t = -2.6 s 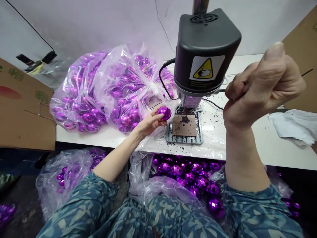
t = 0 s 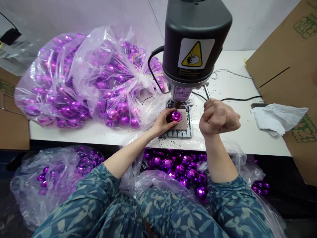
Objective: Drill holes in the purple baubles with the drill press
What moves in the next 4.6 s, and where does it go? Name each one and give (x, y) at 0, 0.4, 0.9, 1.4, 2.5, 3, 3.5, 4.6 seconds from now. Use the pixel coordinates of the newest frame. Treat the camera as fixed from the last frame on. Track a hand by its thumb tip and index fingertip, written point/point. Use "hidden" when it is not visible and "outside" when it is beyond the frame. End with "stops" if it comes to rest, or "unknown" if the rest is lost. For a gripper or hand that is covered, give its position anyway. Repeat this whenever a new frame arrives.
purple faceted bauble: (176, 116) (181, 141) hidden hidden hidden hidden hidden hidden
purple faceted bauble: hidden hidden hidden hidden (165, 113) (170, 115) (175, 115) (177, 116)
drill press lever with red knob: (207, 95) (213, 83) (214, 78) (215, 76) (214, 80) (215, 81) (214, 81) (211, 88)
left hand: (179, 122)/(177, 110) (186, 147)/(181, 134) (176, 139)/(181, 137) (154, 92)/(157, 86) (161, 105)/(165, 103) (172, 118)/(168, 109) (177, 121)/(173, 110) (178, 122)/(175, 111)
right hand: (222, 104)/(216, 119) (272, 22)/(235, 63) (269, 20)/(232, 73) (278, 16)/(235, 81) (286, 20)/(234, 78) (301, 23)/(234, 81) (279, 20)/(235, 79) (240, 91)/(221, 111)

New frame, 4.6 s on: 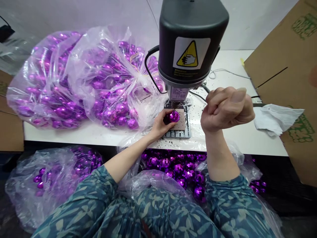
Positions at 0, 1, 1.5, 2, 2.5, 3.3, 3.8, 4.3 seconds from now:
purple faceted bauble: (174, 117) (192, 177) (199, 183) hidden hidden hidden hidden hidden
drill press lever with red knob: (207, 90) (209, 89) (208, 83) (210, 68) (215, 63) stops
open clear plastic bag of baubles: (169, 173) (169, 173) (169, 173) (169, 173) (167, 181) (153, 189) (162, 176) (169, 194)
left hand: (176, 123)/(172, 112) (190, 186)/(194, 172) (185, 192)/(192, 183) (151, 173)/(152, 171) (137, 189)/(144, 177) (101, 237)/(123, 208) unknown
right hand: (235, 93)/(218, 113) (291, 49)/(227, 78) (248, 18)/(221, 66) (238, 15)/(221, 41) (180, 201)/(176, 185) (188, 183)/(183, 171) (228, 178)/(222, 170) unknown

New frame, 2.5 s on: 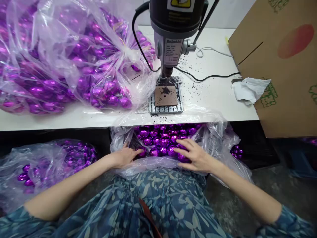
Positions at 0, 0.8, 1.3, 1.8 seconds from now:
open clear plastic bag of baubles: (166, 149) (157, 150) (162, 145) (170, 155)
left hand: (139, 161)/(144, 152) (117, 182)/(130, 171) unknown
right hand: (178, 160)/(174, 149) (185, 145)/(180, 139) (217, 134)/(212, 130) unknown

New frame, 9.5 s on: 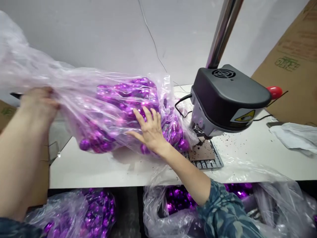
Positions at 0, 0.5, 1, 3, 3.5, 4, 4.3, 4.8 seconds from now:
loose-topped clear bag of purple baubles: (111, 112) (106, 108) (106, 116) hidden (92, 122) stops
knotted clear bag of purple baubles: (169, 126) (169, 126) (169, 126) (169, 126) (140, 117) (141, 118) stops
right hand: (126, 131)/(132, 109) (127, 136)/(120, 126) (115, 136)/(116, 128) (159, 154)/(161, 145) (163, 158)/(166, 151) (162, 147)/(165, 140) (162, 157)/(165, 150) (305, 74)/(284, 87)

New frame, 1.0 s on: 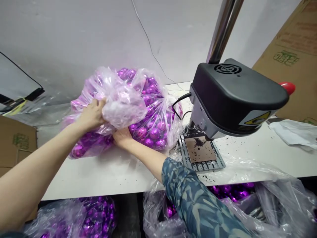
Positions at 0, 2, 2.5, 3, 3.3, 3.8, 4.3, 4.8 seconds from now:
purple faceted bauble: hidden hidden hidden hidden hidden (161, 138) (189, 149) (187, 148)
drill press lever with red knob: (286, 89) (286, 89) (286, 89) (286, 89) (286, 89) (286, 89) (264, 102) (265, 97)
loose-topped clear bag of purple baubles: (99, 119) hidden (83, 127) stops
knotted clear bag of purple baubles: (151, 116) (151, 116) (136, 121) stops
right hand: (110, 140)/(111, 132) (158, 157)/(160, 147) (162, 161)/(165, 153) (161, 149)/(164, 142) (161, 160)/(164, 152) outside/(303, 82) (277, 49)/(274, 84) (282, 55)/(272, 88)

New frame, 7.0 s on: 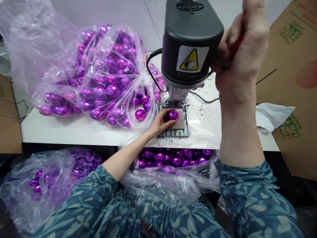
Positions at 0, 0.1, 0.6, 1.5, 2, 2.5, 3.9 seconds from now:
purple faceted bauble: (174, 116) (174, 116) (174, 116) (173, 116) (166, 140) hidden hidden
purple faceted bauble: (141, 115) (141, 115) (141, 115) (141, 115) (141, 115) (143, 113) (174, 116)
drill press lever with red knob: (228, 56) (227, 66) (205, 88) (203, 94) (207, 84) (207, 84) (205, 86)
left hand: (176, 121)/(173, 110) (176, 121)/(173, 110) (176, 121)/(173, 110) (176, 121)/(173, 110) (171, 148)/(168, 137) (147, 114)/(145, 107) (176, 122)/(172, 111)
right hand: outside/(234, 43) outside/(229, 35) (233, 77)/(222, 110) (205, 109)/(208, 121) (253, 41)/(225, 92) (251, 44)/(228, 92) (249, 65)/(224, 99)

